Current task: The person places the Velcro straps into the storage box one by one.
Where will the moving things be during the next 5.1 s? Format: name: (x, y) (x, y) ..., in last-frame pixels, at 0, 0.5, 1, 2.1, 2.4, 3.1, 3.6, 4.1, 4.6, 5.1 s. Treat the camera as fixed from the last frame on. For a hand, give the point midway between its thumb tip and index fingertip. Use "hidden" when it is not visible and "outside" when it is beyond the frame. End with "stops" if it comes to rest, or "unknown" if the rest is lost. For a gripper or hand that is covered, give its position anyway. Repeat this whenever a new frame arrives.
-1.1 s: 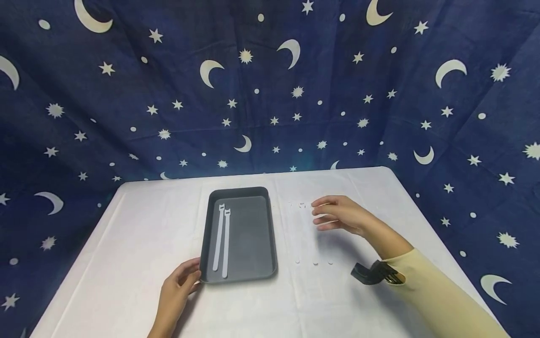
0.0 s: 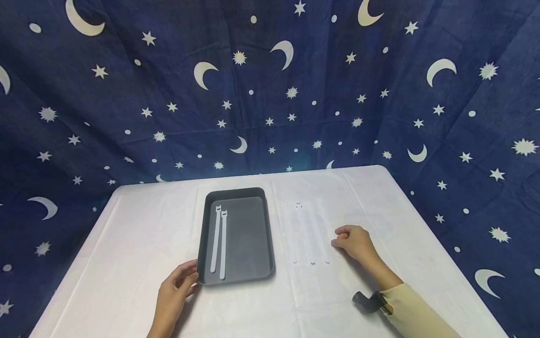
white Velcro strap: (329, 229) (329, 229) (329, 228) (329, 226) (328, 222) (329, 213) (329, 213) (321, 209) (309, 212) (295, 212)
right hand: (338, 240) (336, 242) (337, 242) (337, 238) (336, 238) (337, 231) (335, 229) (326, 227) (316, 228) (303, 227)

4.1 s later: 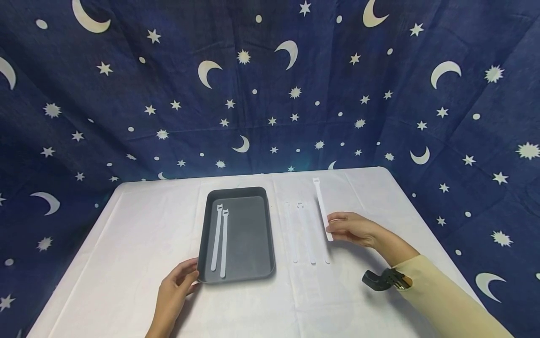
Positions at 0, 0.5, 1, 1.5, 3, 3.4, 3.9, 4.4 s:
white Velcro strap: (323, 209) (312, 211) (298, 212) (282, 214) (242, 223) (240, 230) (236, 236) (234, 240)
right hand: (327, 227) (317, 228) (304, 227) (289, 228) (248, 240) (244, 246) (240, 251) (238, 256)

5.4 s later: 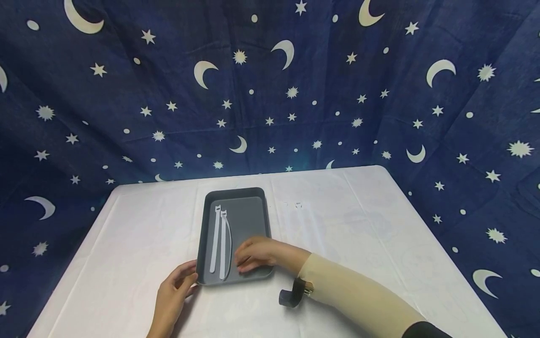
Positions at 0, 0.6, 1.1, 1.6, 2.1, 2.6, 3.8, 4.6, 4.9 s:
white Velcro strap: (317, 232) (317, 232) (317, 232) (317, 232) (317, 231) (317, 230) (318, 225) (305, 221) (294, 220)
right hand: (236, 261) (303, 229) (327, 244) (327, 249) (327, 251) (325, 249) (324, 244) (310, 240) (300, 239)

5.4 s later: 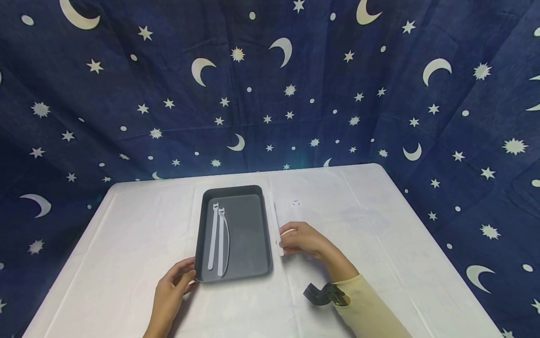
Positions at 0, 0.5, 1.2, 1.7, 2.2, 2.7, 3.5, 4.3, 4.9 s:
white Velcro strap: (276, 222) (261, 225) (251, 223) (244, 226) (238, 229) (234, 232) stops
right hand: (281, 242) (266, 247) (256, 244) (249, 247) (243, 250) (240, 250) (239, 251) (305, 227) (310, 243)

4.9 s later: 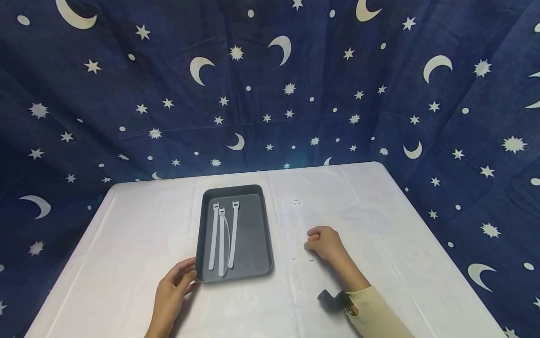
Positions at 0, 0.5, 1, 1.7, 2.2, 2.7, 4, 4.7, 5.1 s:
white Velcro strap: (304, 230) (303, 230) (302, 229) (299, 228) (298, 226) (298, 224) (264, 218) (247, 222) (242, 228)
right hand: (311, 242) (309, 243) (308, 243) (311, 241) (310, 239) (307, 238) (269, 234) (250, 238) (245, 245)

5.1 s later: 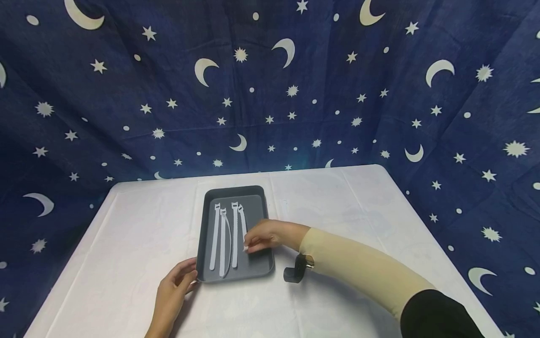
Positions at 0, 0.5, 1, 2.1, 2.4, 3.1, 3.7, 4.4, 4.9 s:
white Velcro strap: (287, 212) (287, 212) (287, 212) (287, 212) (291, 229) (291, 228) (290, 226) (283, 220) (266, 220)
right hand: (247, 246) (246, 249) (260, 236) (294, 245) (294, 244) (294, 242) (292, 238) (286, 228) (269, 230)

